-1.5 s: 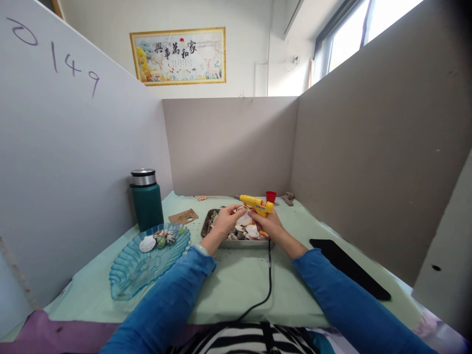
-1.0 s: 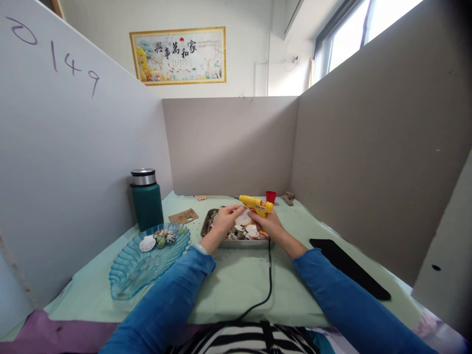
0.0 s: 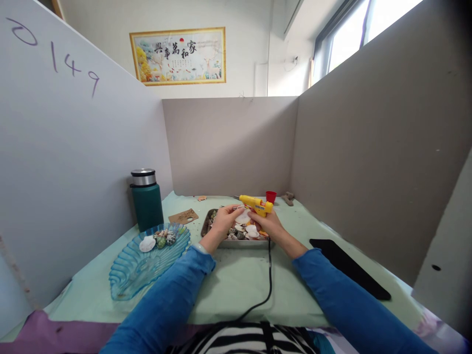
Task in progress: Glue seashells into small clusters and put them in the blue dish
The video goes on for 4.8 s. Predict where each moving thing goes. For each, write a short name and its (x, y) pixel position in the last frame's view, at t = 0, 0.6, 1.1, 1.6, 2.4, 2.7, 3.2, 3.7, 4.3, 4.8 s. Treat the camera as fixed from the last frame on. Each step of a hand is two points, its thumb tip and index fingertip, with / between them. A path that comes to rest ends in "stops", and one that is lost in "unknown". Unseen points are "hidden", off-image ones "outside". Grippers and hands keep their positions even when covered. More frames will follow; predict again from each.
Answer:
white seashell cluster: (242, 216) (242, 216) (242, 216) (243, 215) (232, 210) (233, 209) (233, 208) (234, 208) (234, 209) (236, 212)
left hand: (245, 208)/(244, 209) (245, 208)/(245, 208) (243, 205)/(244, 210) (247, 208)/(244, 214) (235, 202)/(232, 208) (236, 202)/(233, 208) (235, 200)/(233, 206) (236, 200)/(234, 206) (237, 202)/(234, 207) (239, 205)/(236, 210)
right hand: (247, 213)/(251, 216) (247, 212)/(251, 216) (247, 213)/(251, 217) (247, 212)/(251, 215) (246, 215)/(249, 219) (246, 215)/(250, 218) (248, 215)/(253, 220) (248, 215)/(256, 221) (250, 215)/(255, 219) (252, 215)/(260, 219)

